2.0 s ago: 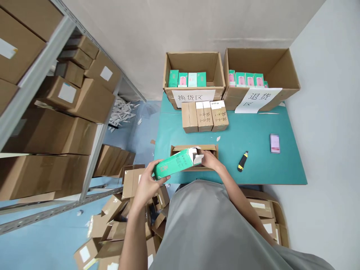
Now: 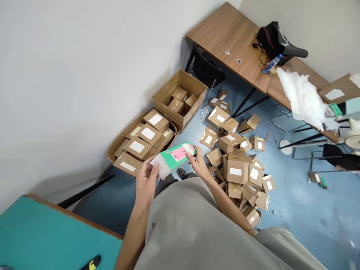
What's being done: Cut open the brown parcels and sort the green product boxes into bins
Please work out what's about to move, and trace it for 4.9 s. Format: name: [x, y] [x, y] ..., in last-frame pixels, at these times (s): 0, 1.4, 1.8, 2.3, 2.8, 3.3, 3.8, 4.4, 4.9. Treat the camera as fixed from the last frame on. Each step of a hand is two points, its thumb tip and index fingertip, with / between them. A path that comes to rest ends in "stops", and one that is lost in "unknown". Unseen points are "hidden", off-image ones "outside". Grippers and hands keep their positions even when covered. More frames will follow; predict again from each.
green product box with pink picture: [174, 158] [239, 183] [254, 210] [209, 266] outside outside outside hidden hidden
left hand: [157, 162]/[157, 158] [261, 170]/[249, 168] [274, 215]/[268, 207] outside outside outside unknown
right hand: [185, 152]/[189, 145] [238, 198]/[220, 193] [243, 211]/[243, 212] [207, 252]/[199, 256] outside outside outside unknown

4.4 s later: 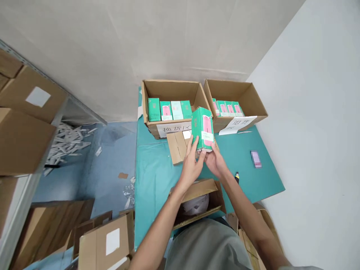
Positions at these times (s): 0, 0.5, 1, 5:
green product box with pink picture: [203, 130] [204, 94] [236, 96] hidden
left hand: [206, 150]/[200, 135] [206, 115]/[201, 103] [237, 112]/[231, 103] outside
right hand: [211, 141]/[201, 139] [207, 106]/[204, 101] [240, 106]/[234, 100] outside

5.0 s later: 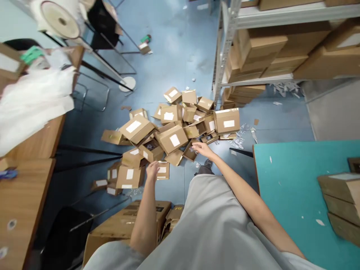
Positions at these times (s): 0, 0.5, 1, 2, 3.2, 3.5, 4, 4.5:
taped brown parcel with handwritten white label: outside outside outside [345, 227] [284, 208] [291, 210] [293, 213] [288, 209]
left hand: [160, 155]/[162, 158] [257, 154]/[251, 150] [313, 238]/[305, 229] [332, 231]/[327, 213] unknown
right hand: [191, 145]/[190, 145] [259, 172]/[258, 173] [310, 241]/[306, 239] [333, 235]/[335, 231] [300, 237]/[291, 228] [295, 237]/[296, 230] [312, 240]/[299, 232] [293, 234]/[291, 227]

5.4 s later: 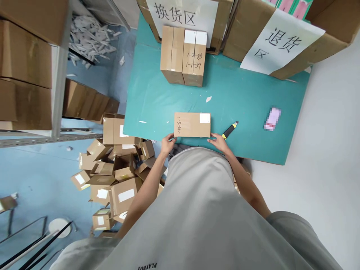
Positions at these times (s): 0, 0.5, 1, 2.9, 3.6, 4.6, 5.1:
taped brown parcel with handwritten white label: [192, 124] [190, 128] [200, 129] [178, 129] [192, 120] [198, 129] [198, 129]
left hand: [176, 137]/[177, 134] [173, 127]/[173, 127] [187, 129]/[184, 129] [163, 133]/[162, 133] [174, 131]/[173, 127] [171, 101]/[164, 96] [167, 65]/[161, 58]
right hand: [205, 139]/[205, 133] [205, 128]/[206, 132] [216, 130]/[215, 132] [172, 134]/[171, 132] [212, 130]/[211, 131] [205, 103]/[205, 105] [193, 68]/[200, 73]

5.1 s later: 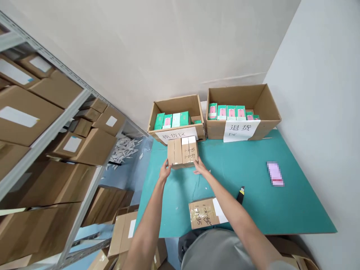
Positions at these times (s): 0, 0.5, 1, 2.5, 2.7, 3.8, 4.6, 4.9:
brown parcel marked 1-1-39: [190, 151] [211, 149] stops
plain-topped brown parcel: [175, 153] [197, 151] stops
black and yellow utility knife: [240, 197] [240, 197] [240, 198] [198, 223] [198, 222] [204, 223] [237, 208] [223, 219]
left hand: [174, 161]/[170, 157] [193, 161]/[188, 154] [201, 208]/[186, 194] [201, 222]/[195, 203] [201, 221]/[195, 203] [202, 222]/[196, 202] [188, 224]/[184, 207] [189, 222]/[184, 206]
right hand: [192, 157]/[199, 155] [217, 161]/[223, 156] [240, 203]/[245, 198] [207, 214]/[201, 208] [206, 214]/[201, 208] [212, 212]/[209, 208] [239, 199]/[245, 202] [218, 206]/[226, 208]

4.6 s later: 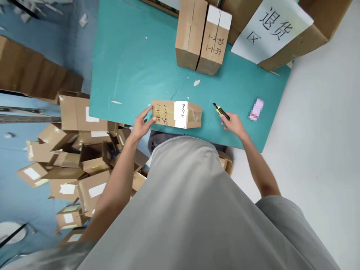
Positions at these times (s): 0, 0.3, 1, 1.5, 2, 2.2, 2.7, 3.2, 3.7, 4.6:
taped brown parcel with handwritten white label: [176, 115] [176, 116] [182, 111] stops
black and yellow utility knife: [222, 113] [204, 116] [200, 103] [174, 121] [171, 121] [169, 120] [168, 127] [166, 121] [175, 127] [175, 128]
left hand: [157, 118]/[153, 105] [158, 118]/[154, 106] [168, 103]/[168, 99] [172, 104]/[170, 100] [169, 104]/[170, 101] [169, 105]/[171, 103] [168, 106]/[169, 103] [168, 103]/[169, 99] stops
right hand: [218, 115]/[220, 120] [196, 113]/[201, 119] [193, 106]/[198, 103] [171, 126]/[174, 115] [166, 124]/[172, 115] [166, 126]/[172, 116] [165, 132]/[172, 122] [171, 135]/[169, 121] [175, 133]/[173, 121] [175, 128]/[174, 118]

